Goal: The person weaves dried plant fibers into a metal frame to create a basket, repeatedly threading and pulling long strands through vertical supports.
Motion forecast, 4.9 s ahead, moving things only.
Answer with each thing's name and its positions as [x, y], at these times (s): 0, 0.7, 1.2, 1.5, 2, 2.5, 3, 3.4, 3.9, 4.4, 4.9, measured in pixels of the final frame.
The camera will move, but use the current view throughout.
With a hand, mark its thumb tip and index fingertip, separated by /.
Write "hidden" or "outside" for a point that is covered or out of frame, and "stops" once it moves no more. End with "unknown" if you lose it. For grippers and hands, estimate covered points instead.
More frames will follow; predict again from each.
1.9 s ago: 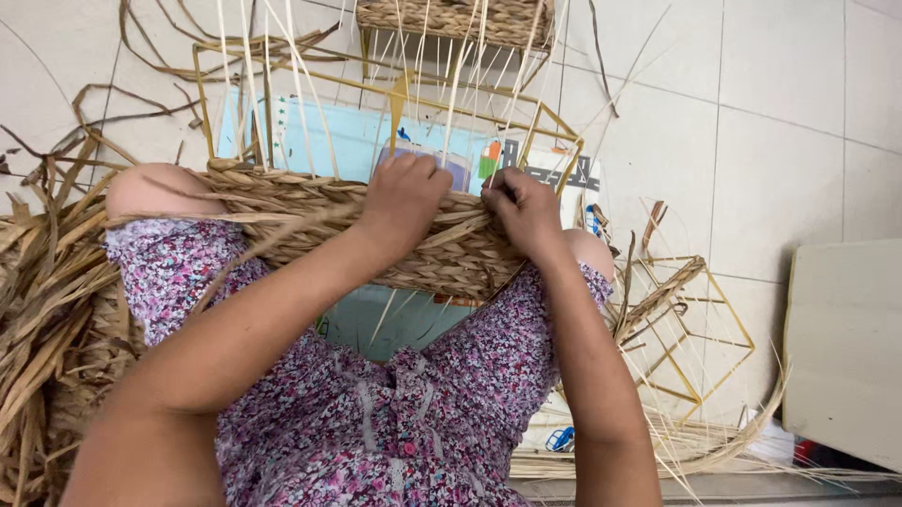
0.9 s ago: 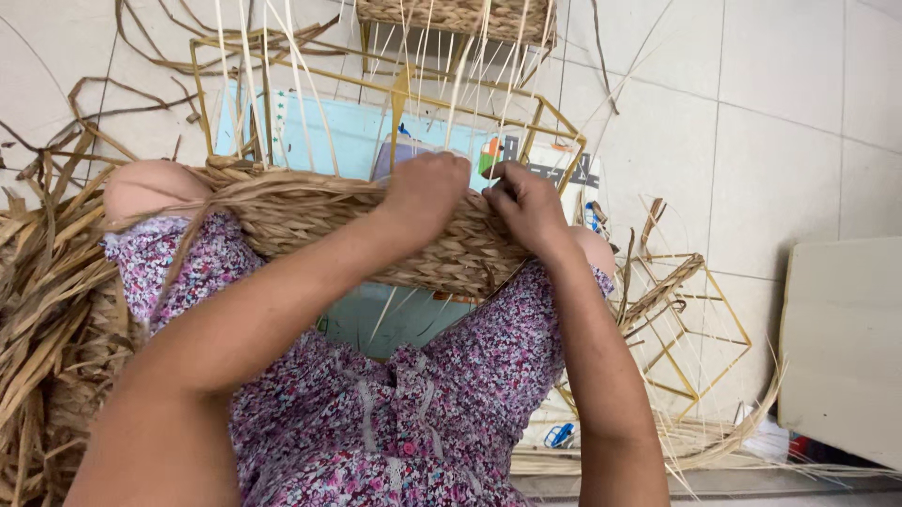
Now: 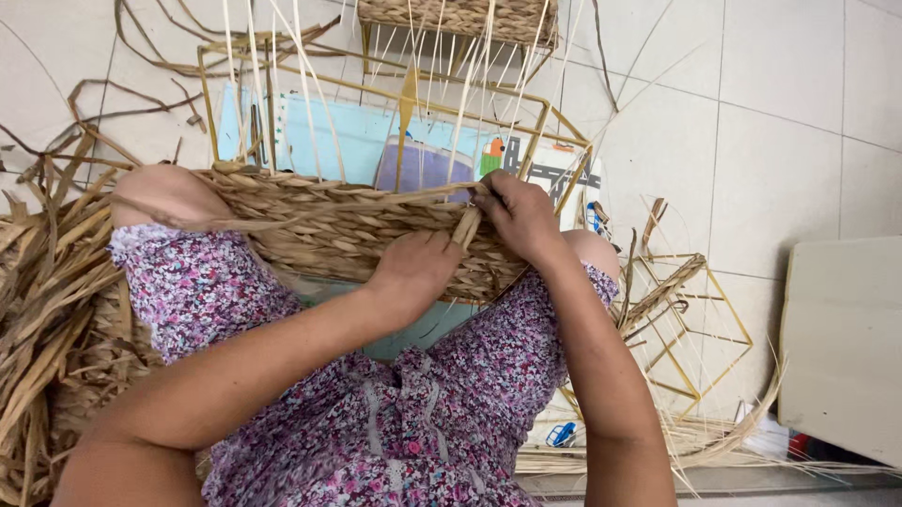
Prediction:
dried fiber strand with dark tip: [310, 214] [308, 201] [307, 191] [307, 188] [331, 194] [323, 194] [332, 198] [322, 191] [314, 189] [310, 191] [307, 193]
dried tan fiber strand: [462, 230] [437, 251] [418, 266] [406, 268] [373, 280] [453, 237] [400, 292] [363, 287] [298, 222] [353, 114] [308, 154]
left hand: [441, 268]/[449, 254] [468, 231]/[469, 204] [419, 210]/[423, 190] [437, 191]/[430, 181] [312, 118]/[318, 114] [445, 271]/[423, 266] [103, 112]/[101, 101] [446, 268]/[442, 253] [427, 205]/[432, 198] [466, 203]/[462, 193] [436, 233]/[440, 174]
right hand: [479, 201]/[486, 196] [478, 211]/[475, 197] [481, 203]/[477, 193] [480, 201]/[478, 193] [481, 201]/[479, 195] [477, 204]/[475, 197] [484, 202]/[481, 194] [478, 201]/[478, 194] [459, 209]/[468, 196] [477, 210]/[480, 204] [458, 210]/[449, 199]

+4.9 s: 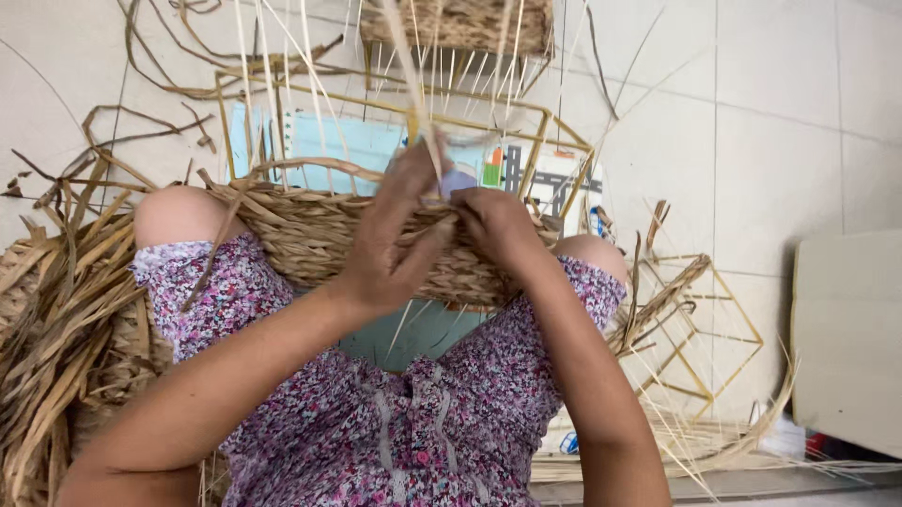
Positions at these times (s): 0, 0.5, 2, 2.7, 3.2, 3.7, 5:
partly woven basket on gold metal frame: [402, 221] [409, 219] [413, 215] [420, 216] stops
dried fiber strand with dark tip: [312, 200] [309, 203] hidden [295, 194] [306, 190] [356, 182] [496, 108]
dried tan fiber strand: [310, 162] [258, 233] [361, 202] [421, 224] hidden hidden hidden
left hand: [438, 234]/[439, 175] [419, 233]/[416, 216] [416, 175]/[421, 190] [400, 202]/[405, 194] [399, 207]/[404, 191] [325, 182]/[318, 163] [422, 165]/[429, 136]
right hand: [461, 209]/[452, 199] [467, 190]/[471, 184] [459, 209]/[463, 202] [449, 191]/[450, 182] [451, 189]/[454, 184] [426, 205]/[429, 196] [435, 195]/[431, 187]

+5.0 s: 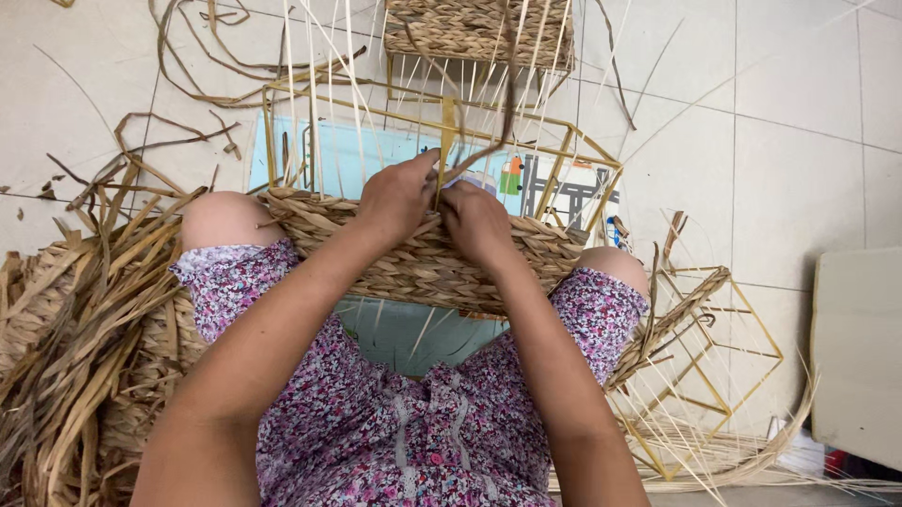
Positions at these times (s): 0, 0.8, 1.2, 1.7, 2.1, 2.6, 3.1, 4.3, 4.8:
partly woven basket on gold metal frame: [430, 225] [429, 226] [433, 222] [473, 226] [471, 226] stops
dried fiber strand with dark tip: [503, 127] [477, 166] [399, 185] [419, 224] [387, 217] [390, 231] [325, 242] hidden [384, 258]
dried tan fiber strand: hidden [423, 232] [418, 242] [465, 248] [455, 244] [349, 245] [290, 253] [416, 184] [408, 270]
left hand: [431, 182]/[438, 154] [409, 221]/[400, 216] [353, 210]/[351, 189] [374, 229]/[380, 221] [259, 256]/[268, 217] [442, 285]/[426, 271] [408, 221]/[411, 217] [406, 228]/[417, 188] [297, 237]/[301, 237]
right hand: [443, 210]/[439, 203] [449, 195]/[444, 185] [443, 191]/[451, 184] [489, 202]/[498, 197] [481, 197]/[485, 190] [476, 207]/[480, 201] [467, 214]/[481, 201] [453, 222]/[453, 212] [457, 213]/[456, 209]

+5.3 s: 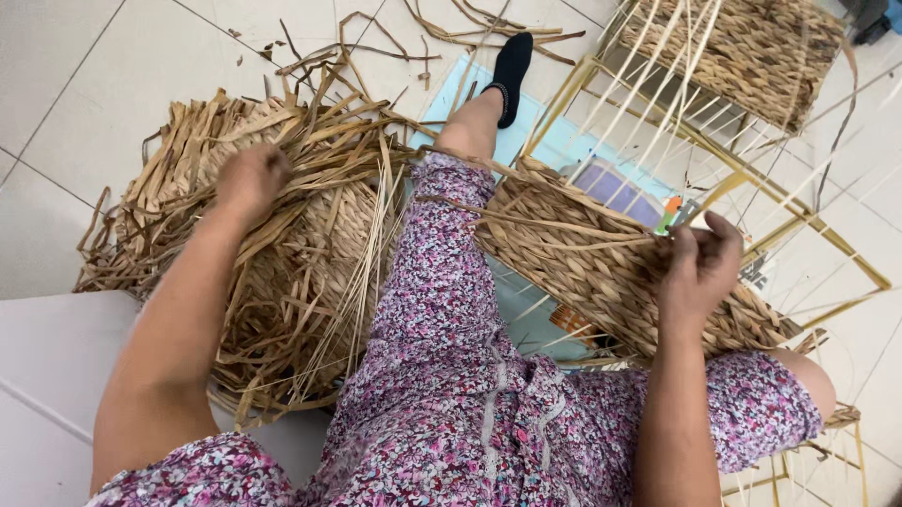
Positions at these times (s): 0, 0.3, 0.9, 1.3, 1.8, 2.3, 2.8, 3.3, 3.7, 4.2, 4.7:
partly woven basket on gold metal frame: [655, 237] [655, 237] [655, 237] [655, 237] [649, 262] [634, 258] [634, 261] [638, 261] [637, 257] [634, 260] [638, 265]
dried fiber strand with dark tip: [543, 223] [543, 223] [543, 223] [543, 223] [524, 202] [505, 181] [519, 190] [561, 151] [598, 117] [559, 186] [509, 154]
long wide pale fiber strand: hidden [262, 190] [456, 244] [519, 131] [505, 206] [506, 211] [519, 215] [584, 228] [498, 180] [496, 185] [490, 162]
small metal blade: [686, 215] [686, 222] [717, 219] [744, 216] hidden hidden hidden hidden hidden hidden hidden
left hand: [283, 167]/[286, 171] [280, 214]/[279, 205] [420, 242]/[410, 261] [381, 127]/[369, 99] [631, 237]/[647, 231] [633, 233]/[633, 232] [600, 256]/[633, 224] [600, 199]/[610, 188] [633, 218]/[636, 209] [626, 246]/[636, 218] [594, 208]/[600, 202]
right hand: [682, 234]/[697, 219] [687, 245]/[695, 236] [496, 272]/[503, 237] [736, 231]/[742, 229] [689, 241]/[693, 230] [640, 263]/[649, 249] [661, 226]/[665, 221] [617, 229]/[628, 228] [639, 234]/[648, 231] [625, 237]/[629, 228] [636, 228]/[640, 216]

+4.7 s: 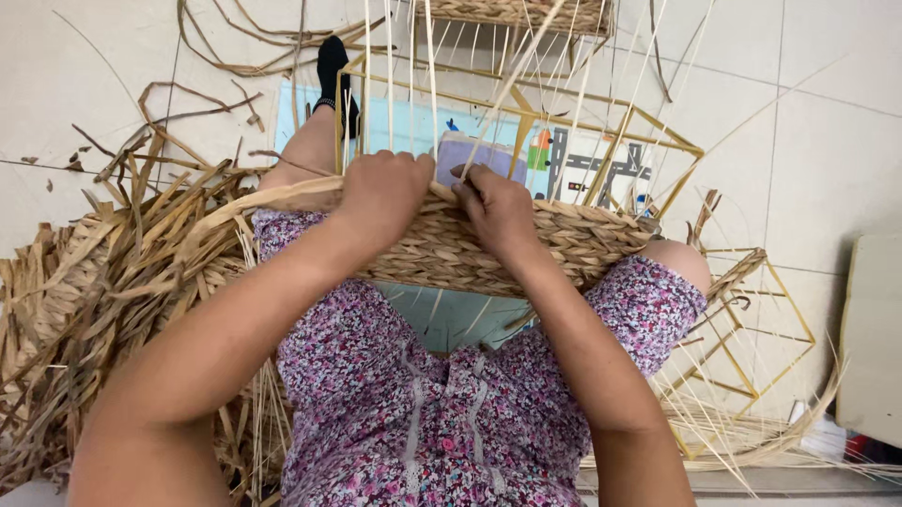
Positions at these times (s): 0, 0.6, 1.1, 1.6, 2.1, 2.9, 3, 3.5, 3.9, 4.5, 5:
dried fiber strand with dark tip: [317, 170] [308, 201] hidden hidden hidden [337, 89] [352, 153] hidden hidden hidden hidden
long wide pale fiber strand: [289, 192] [284, 113] [283, 146] [282, 196] [281, 198] [375, 139] [374, 168] [319, 241] [378, 204] [336, 195] [297, 186]
left hand: [416, 184]/[418, 176] [408, 190]/[413, 165] [415, 205]/[415, 199] [391, 215]/[397, 182] [380, 179]/[387, 179] [407, 179]/[403, 171] [414, 180]/[409, 173] [356, 171]/[358, 112] [372, 187]/[372, 180] [361, 169]/[371, 164] [392, 160]/[392, 151]
right hand: [457, 185]/[456, 173] [431, 182]/[438, 177] [430, 184]/[430, 176] [432, 178]/[430, 167] [437, 177]/[447, 168] [425, 184]/[429, 174] [425, 195]/[432, 178] [408, 181]/[407, 176] [409, 175]/[406, 167] [394, 178]/[407, 168] [394, 183]/[400, 174]

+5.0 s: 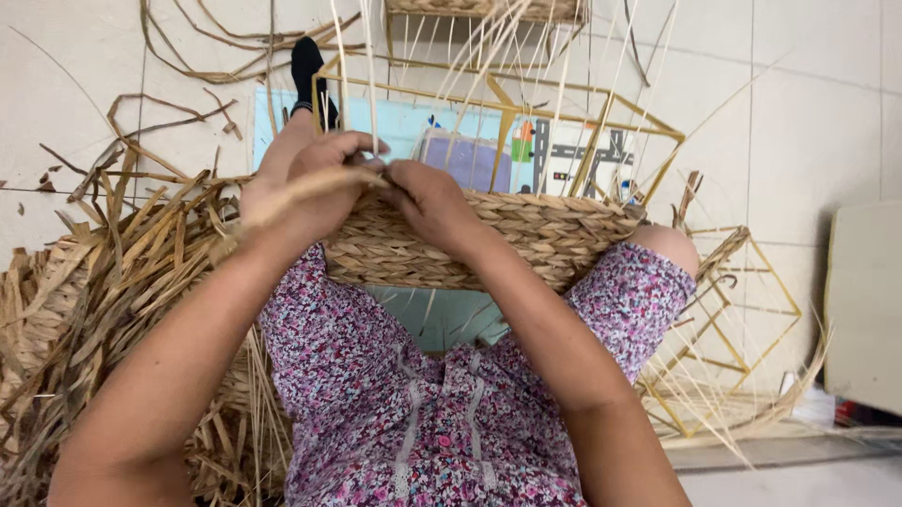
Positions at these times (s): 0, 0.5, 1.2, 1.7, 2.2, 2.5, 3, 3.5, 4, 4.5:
partly woven basket on gold metal frame: [476, 206] [486, 205] [498, 203] [494, 211] [498, 209] [486, 205] [489, 204] [487, 207] [488, 209] [461, 196]
dried fiber strand with dark tip: hidden hidden [304, 218] [288, 180] [269, 132] [312, 134] [299, 158] [287, 183] [293, 182] [258, 183]
long wide pale fiber strand: [289, 194] [201, 173] [302, 189] [255, 191] [194, 193] [347, 206] [346, 197] [277, 224] [302, 193] [223, 227]
left hand: [383, 165]/[383, 157] [309, 191]/[300, 93] [307, 182]/[305, 184] [333, 185]/[342, 168] [320, 175]/[319, 164] [350, 162]/[351, 158] [319, 165]/[329, 133] [255, 172]/[257, 170] [261, 201]/[256, 194] [167, 335]/[159, 328]
right hand: [386, 189]/[391, 179] [372, 174]/[384, 167] [388, 165]/[387, 162] [387, 168]/[389, 164] [358, 174]/[364, 167] [371, 176]/[375, 168] [365, 171]/[360, 164] [361, 163]/[360, 154] [360, 166]/[358, 156] [378, 164]/[379, 139]

